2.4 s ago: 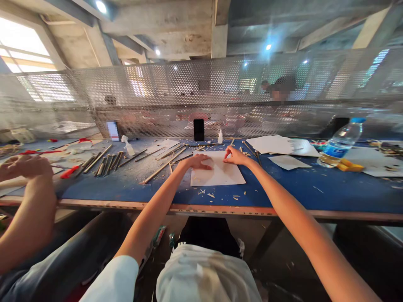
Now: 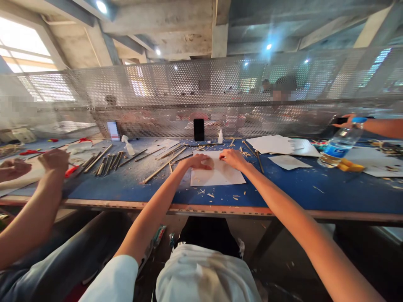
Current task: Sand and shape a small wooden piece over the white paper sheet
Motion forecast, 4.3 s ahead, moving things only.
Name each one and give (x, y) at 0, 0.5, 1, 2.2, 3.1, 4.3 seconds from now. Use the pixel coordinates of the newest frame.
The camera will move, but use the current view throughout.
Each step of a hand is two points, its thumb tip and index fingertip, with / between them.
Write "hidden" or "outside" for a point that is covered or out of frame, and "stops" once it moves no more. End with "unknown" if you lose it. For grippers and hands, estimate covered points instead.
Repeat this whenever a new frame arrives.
right hand: (222, 158)/(219, 160) (220, 160)/(219, 160) (220, 160)/(220, 160) (229, 156)/(225, 151) (239, 151)/(233, 143) (220, 159)/(220, 159)

